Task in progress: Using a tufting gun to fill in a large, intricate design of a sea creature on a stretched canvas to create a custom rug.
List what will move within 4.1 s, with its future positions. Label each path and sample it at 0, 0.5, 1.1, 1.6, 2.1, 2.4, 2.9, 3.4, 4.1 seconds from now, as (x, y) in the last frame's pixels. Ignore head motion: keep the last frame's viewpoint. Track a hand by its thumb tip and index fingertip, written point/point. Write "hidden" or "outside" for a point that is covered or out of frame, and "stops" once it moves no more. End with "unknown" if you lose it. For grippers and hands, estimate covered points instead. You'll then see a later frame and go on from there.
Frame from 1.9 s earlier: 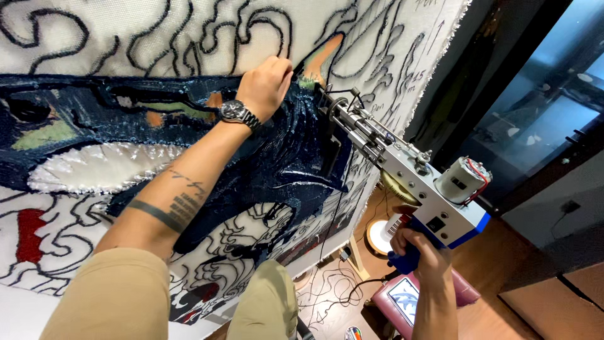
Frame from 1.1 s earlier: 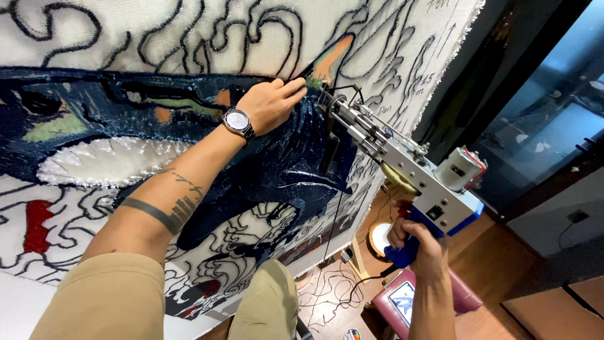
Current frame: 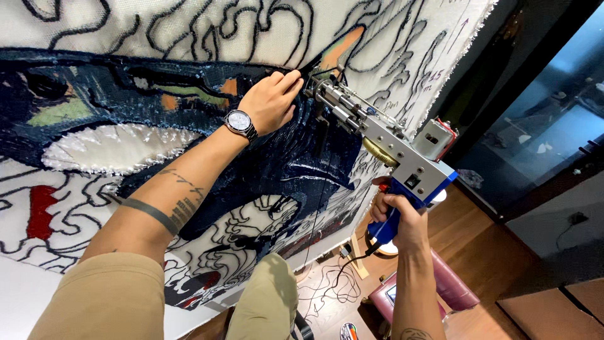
silver and blue tufting gun: (392, 151) (394, 150) (384, 139) (377, 138) (374, 139) (371, 138) (373, 128) (374, 126) (381, 148)
left hand: (292, 106)/(302, 79) (292, 106)/(301, 79) (291, 107)/(301, 79) (323, 141)/(312, 133) (311, 126)/(306, 134) (288, 122)/(281, 127) (285, 115)/(279, 122) (288, 115)/(282, 121) (300, 130)/(292, 138)
right hand: (385, 198)/(375, 183) (387, 200)/(377, 188) (374, 188)/(367, 174) (362, 185)/(354, 168) (367, 183)/(361, 168) (361, 182)/(359, 175) (362, 181)/(355, 167) (361, 179)/(355, 163) (363, 192)/(361, 183)

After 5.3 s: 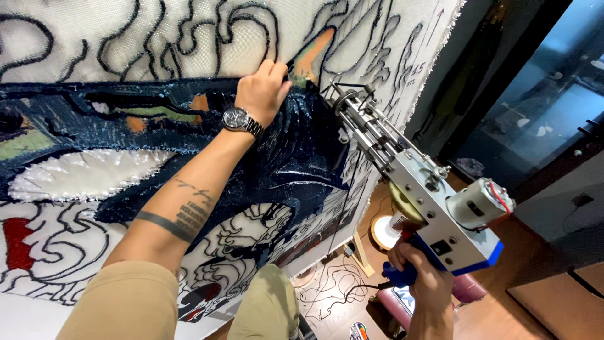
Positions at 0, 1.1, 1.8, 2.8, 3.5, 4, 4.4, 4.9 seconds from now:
silver and blue tufting gun: (419, 197) (417, 203) (420, 209) (418, 209) (402, 164) (391, 146) (383, 139) (358, 134)
left hand: (293, 87)/(281, 76) (277, 89)/(275, 90) (286, 82)/(280, 84) (292, 106)/(283, 109) (319, 145)/(311, 162) (309, 144)/(297, 157) (302, 136)/(294, 152) (291, 126)/(280, 142)
right hand: (401, 244)/(404, 227) (409, 254)/(419, 245) (411, 259)/(419, 250) (407, 261)/(400, 239) (391, 216)/(393, 227) (384, 203)/(383, 205) (371, 195)/(364, 188) (348, 183)/(345, 172)

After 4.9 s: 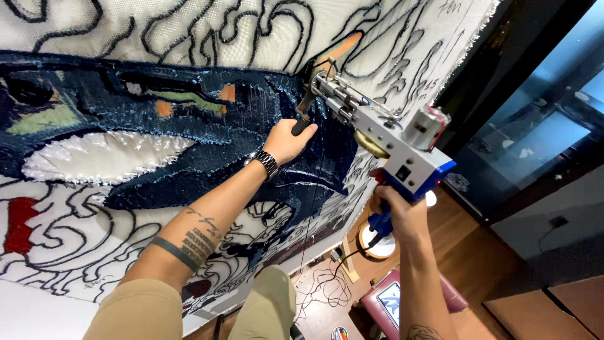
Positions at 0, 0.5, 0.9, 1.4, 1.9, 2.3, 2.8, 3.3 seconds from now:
silver and blue tufting gun: (384, 141) (387, 137) (392, 132) (401, 133) (440, 181) (457, 209) (469, 267) (448, 278)
left hand: (313, 127)/(300, 142) (310, 123)/(298, 137) (311, 117)/(302, 133) (319, 116)/(309, 130) (360, 149)/(349, 141) (382, 167)/(379, 181) (380, 218)/(380, 229) (360, 245)/(352, 256)
right hand: (375, 188)/(372, 177) (373, 185)/(367, 173) (377, 180)/(374, 170) (387, 179)/(385, 180) (431, 225)/(417, 206) (446, 258)/(433, 239) (457, 309)/(456, 296) (437, 320)/(440, 303)

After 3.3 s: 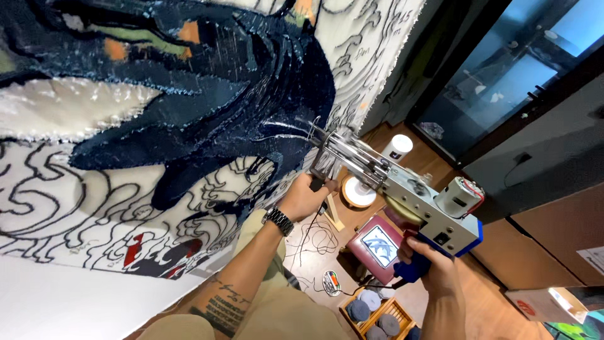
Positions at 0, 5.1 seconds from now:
left hand: (337, 183)/(330, 195) (276, 51)/(284, 9)

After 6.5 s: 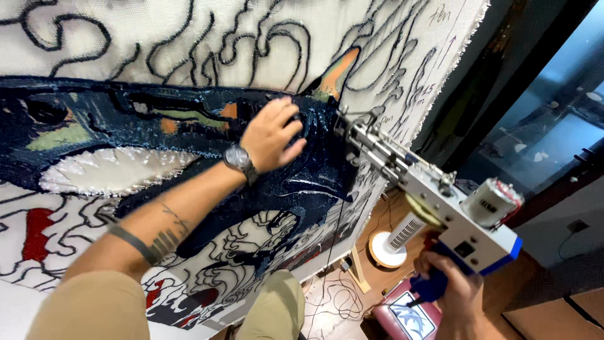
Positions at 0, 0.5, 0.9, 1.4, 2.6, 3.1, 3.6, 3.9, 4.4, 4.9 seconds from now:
silver and blue tufting gun: (440, 207) (418, 178) (409, 167) (403, 162) (401, 163) (418, 172) (409, 165) (404, 160) (387, 151) (386, 147)
left hand: (306, 145)/(302, 125) (343, 162)/(344, 148) (336, 152)/(332, 168) (336, 159)/(330, 162) (330, 155)/(321, 158) (345, 164)/(341, 168) (339, 160)/(334, 166) (336, 158)/(332, 160) (322, 149)/(320, 146) (327, 143)/(322, 137)
right hand: (430, 256)/(429, 237) (414, 229)/(417, 234) (404, 215)/(407, 214) (394, 209)/(402, 204) (388, 210)/(396, 207) (414, 224)/(418, 212) (406, 212)/(410, 206) (399, 206)/(395, 198) (379, 196)/(383, 187) (378, 189)/(380, 181)

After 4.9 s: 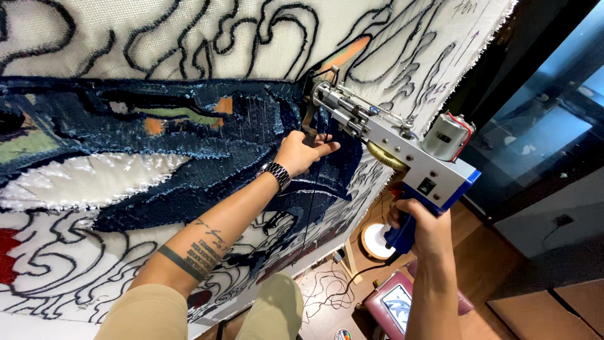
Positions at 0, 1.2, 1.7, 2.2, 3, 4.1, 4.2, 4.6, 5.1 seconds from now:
silver and blue tufting gun: (403, 154) (458, 198) (462, 214) (453, 209) (442, 196) (409, 163) (404, 161) (390, 158) (393, 149)
left hand: (335, 146)/(328, 139) (364, 171)/(351, 172) (315, 128)/(306, 93) (310, 122)/(304, 96) (359, 170)/(347, 175) (340, 165)/(336, 161) (338, 162)/(334, 156) (333, 149)/(327, 140) (337, 140)/(327, 127)
right hand: (395, 203)/(398, 194) (452, 251)/(444, 231) (458, 266)/(438, 241) (449, 262)/(431, 239) (441, 250)/(438, 222) (406, 217)/(410, 199) (401, 213)/(408, 197) (388, 205)/(394, 189) (390, 201)/(393, 187)

